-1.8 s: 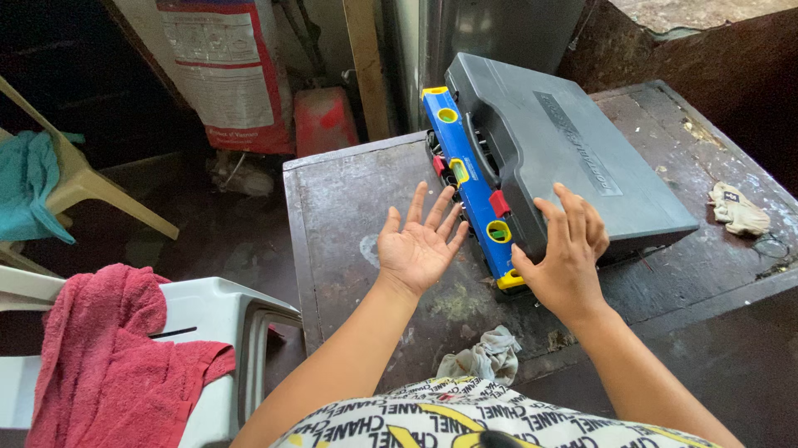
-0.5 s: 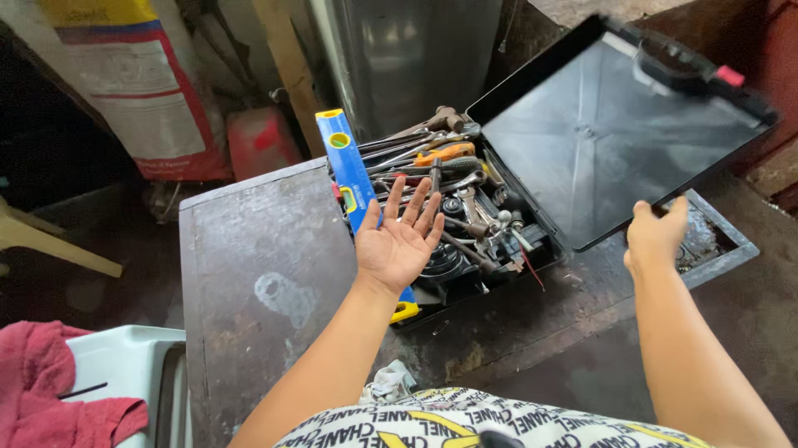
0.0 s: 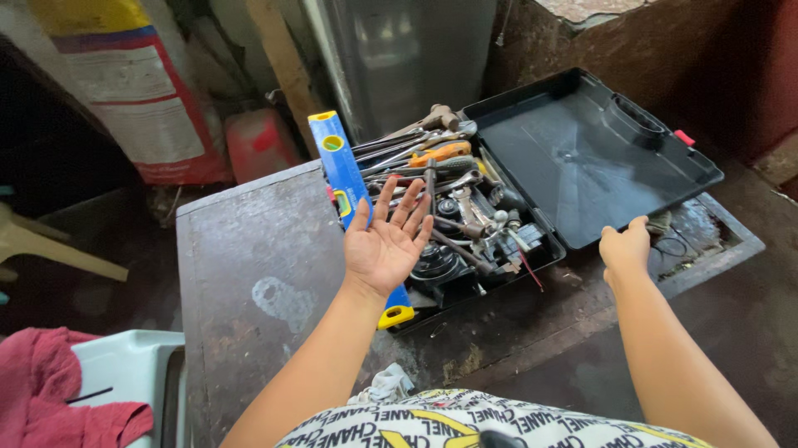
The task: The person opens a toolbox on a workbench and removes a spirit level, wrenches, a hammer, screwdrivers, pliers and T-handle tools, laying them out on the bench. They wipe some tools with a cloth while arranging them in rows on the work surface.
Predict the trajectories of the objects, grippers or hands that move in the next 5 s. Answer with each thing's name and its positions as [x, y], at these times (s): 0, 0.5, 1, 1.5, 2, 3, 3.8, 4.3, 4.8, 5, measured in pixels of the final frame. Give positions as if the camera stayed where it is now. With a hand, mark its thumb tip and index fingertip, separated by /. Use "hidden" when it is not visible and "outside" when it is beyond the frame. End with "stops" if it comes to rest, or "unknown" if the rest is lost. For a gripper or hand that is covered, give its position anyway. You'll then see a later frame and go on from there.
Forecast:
dark plastic toolbox lid: [589, 156] [570, 138] stops
blue and yellow spirit level: [355, 214] [355, 214] [341, 205] [328, 203] [275, 186] [212, 184] [234, 181] [231, 180] [219, 182] [211, 180]
left hand: [364, 197]/[393, 178] [291, 261]/[313, 252] [231, 290]/[252, 279] [244, 279]/[272, 270] [251, 299]/[255, 278] [159, 208]/[176, 205] [178, 195]/[195, 195] [173, 191]/[188, 198] [174, 198]/[169, 212] [203, 201]/[187, 173]
right hand: [604, 232]/[640, 220] [399, 230]/[403, 209] [337, 258]/[360, 199] [312, 246]/[344, 194] [259, 224]/[280, 207] [226, 187]/[223, 192] [322, 208]/[321, 183] stops

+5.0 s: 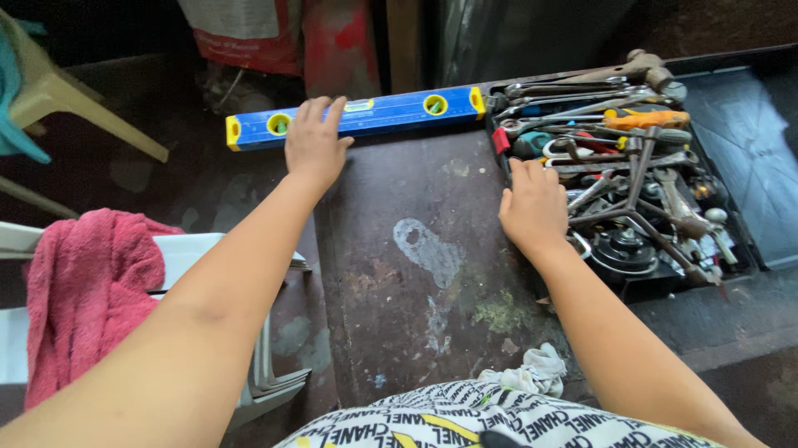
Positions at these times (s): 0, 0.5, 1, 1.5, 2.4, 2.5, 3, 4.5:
rusty ball-peen hammer: [592, 76] [592, 76] [592, 76] [583, 84] [593, 80] [593, 80] [599, 72] [509, 152]
left hand: [348, 144]/[338, 105] [368, 137]/[361, 103] [440, 176]/[451, 163] [504, 188]/[506, 175] [539, 188]/[539, 180] [530, 185]/[534, 171] [552, 113]/[553, 95] [399, 176]/[415, 183]
right hand: [505, 195]/[513, 161] [507, 197]/[515, 161] [533, 187]/[533, 163] [669, 79]/[683, 64] [664, 78]/[665, 77] [665, 74]/[667, 75] [684, 52]/[681, 47] [643, 137]/[638, 126]

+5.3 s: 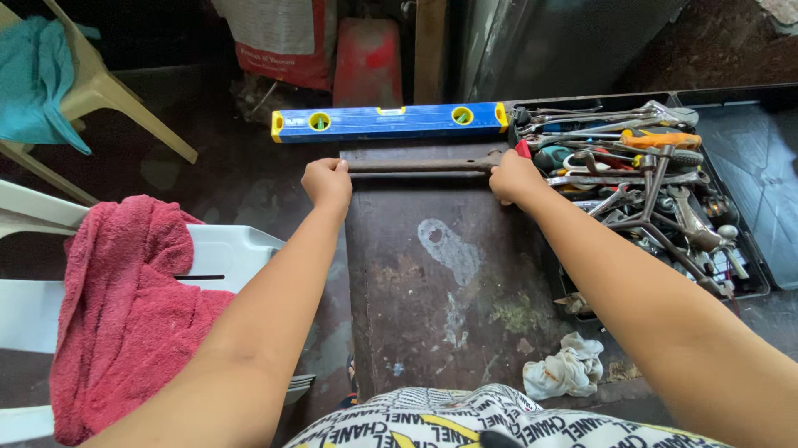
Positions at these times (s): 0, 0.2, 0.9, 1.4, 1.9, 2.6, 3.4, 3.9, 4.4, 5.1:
rusty ball-peen hammer: [424, 165] [424, 162] [421, 147] [422, 152] [424, 163] stops
large adjustable wrench: [611, 122] [611, 122] [611, 122] [611, 122] [611, 122] [640, 119] [657, 123] [713, 95] outside [476, 215]
left hand: [344, 163]/[344, 166] [345, 162]/[343, 164] [347, 157]/[343, 153] [359, 165]/[340, 156] [515, 185]/[507, 179] [591, 137]/[604, 124] [586, 132]/[581, 110] [576, 131]/[580, 109] [630, 138]/[633, 105] [366, 223]/[367, 227]
right hand: [492, 172]/[506, 171] [492, 169]/[504, 155] [491, 175]/[495, 147] [542, 149]/[536, 133] [726, 138]/[721, 125] [694, 126]/[692, 107] [709, 117]/[709, 106] outside outside [582, 178]/[573, 182]

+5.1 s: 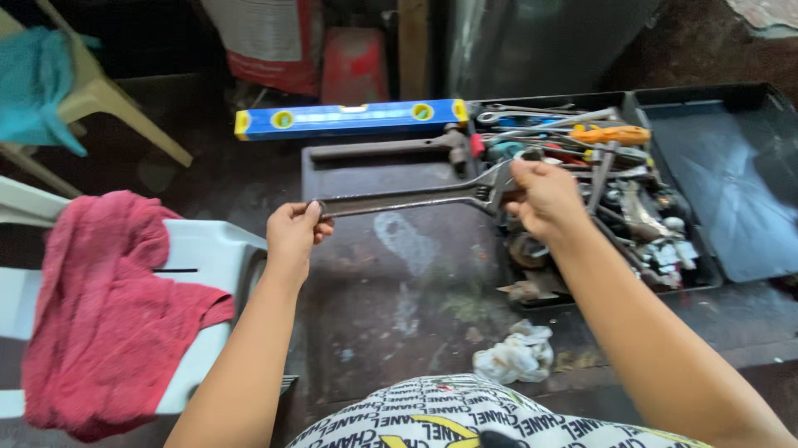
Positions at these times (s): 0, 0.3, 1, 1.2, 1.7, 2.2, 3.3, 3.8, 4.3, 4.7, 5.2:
large adjustable wrench: [418, 198] [376, 207] [376, 214] [376, 215] [383, 229] stops
black-handled claw hammer: hidden hidden hidden hidden hidden hidden hidden [583, 125] [593, 123] [637, 108] [745, 132]
left hand: [316, 203]/[318, 208] [286, 211]/[288, 217] [294, 217]/[290, 224] [297, 214]/[291, 220] [379, 179]/[367, 162] [509, 153]/[507, 130] [510, 150]/[507, 141] [506, 148]/[502, 146] [507, 136]/[516, 112] [510, 137]/[521, 116] [506, 138]/[515, 121]
right hand: [516, 165]/[509, 169] [455, 188]/[457, 174] [445, 191]/[452, 175] [438, 200]/[443, 184] [648, 117]/[641, 109] [645, 142]/[614, 137] [633, 136]/[631, 132] [641, 133]/[646, 117] [652, 111]/[645, 95] [696, 72]/[701, 54] outside

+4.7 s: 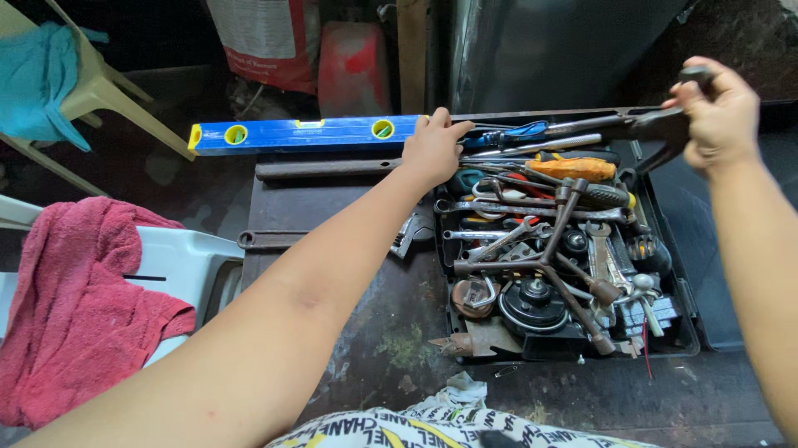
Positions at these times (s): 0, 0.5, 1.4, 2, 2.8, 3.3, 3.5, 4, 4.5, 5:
rusty ball-peen hammer: [337, 168] [337, 168] [337, 168] [337, 168] [337, 168] [337, 168] [337, 168] [331, 153] [299, 128] [262, 150]
black-handled claw hammer: [611, 123] [736, 158] [347, 190] [319, 203] [300, 226] [306, 203] [307, 202] [314, 202] [312, 201] [315, 177]
left hand: [458, 152]/[471, 129] [455, 152]/[467, 133] [235, 195]/[226, 188] [227, 192]/[229, 201] [205, 215]/[212, 227] [215, 198]/[217, 206] [216, 184]/[207, 186] [297, 165]/[294, 150] [263, 146]/[252, 132] [221, 171]/[212, 153]
right hand: [678, 86]/[685, 65] outside [433, 155]/[433, 152] [387, 187]/[388, 181] [366, 214]/[384, 197] [377, 186]/[396, 167] [376, 187]/[397, 166] [336, 224]/[357, 171] [357, 217]/[350, 191] [362, 188]/[353, 167]

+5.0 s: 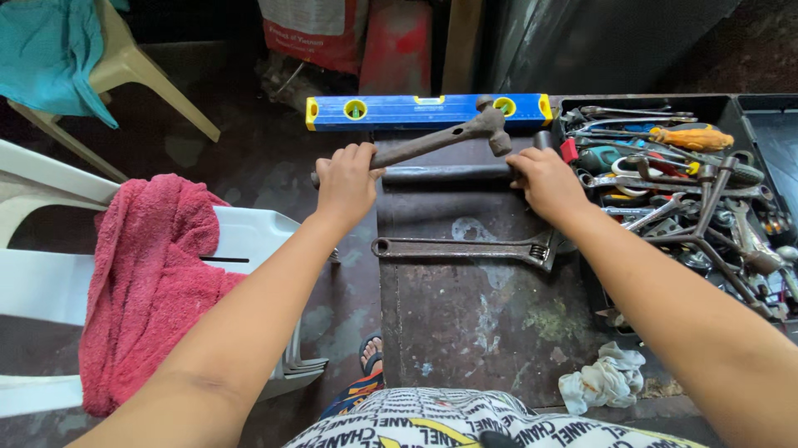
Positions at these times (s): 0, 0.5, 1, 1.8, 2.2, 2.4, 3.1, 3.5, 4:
blue and yellow spirit level: [428, 111] [428, 111] [428, 111] [428, 111] [428, 111] [421, 113] [422, 112] [420, 104] [422, 92]
rusty ball-peen hammer: [415, 148] [438, 140] [454, 137] [454, 139] [455, 142] [458, 139] [460, 137] [457, 138] [450, 137]
black-handled claw hammer: [464, 173] [467, 161] [468, 155] [463, 157] [463, 160] [464, 156] [465, 156] [464, 157] [460, 163]
left hand: [381, 171]/[375, 154] [403, 158]/[400, 143] [421, 149]/[419, 136] [418, 144]/[418, 135] [400, 123]/[397, 92] [403, 132]/[400, 99] [410, 132]/[406, 88] [409, 128]/[405, 91] [402, 122]/[393, 86]
right hand: [517, 182]/[509, 162] [520, 172]/[509, 151] [532, 160]/[541, 138] [522, 155]/[532, 135] [522, 156]/[534, 134] [521, 157]/[535, 129] [521, 153]/[537, 128] [525, 148]/[536, 134] [517, 145]/[528, 132]

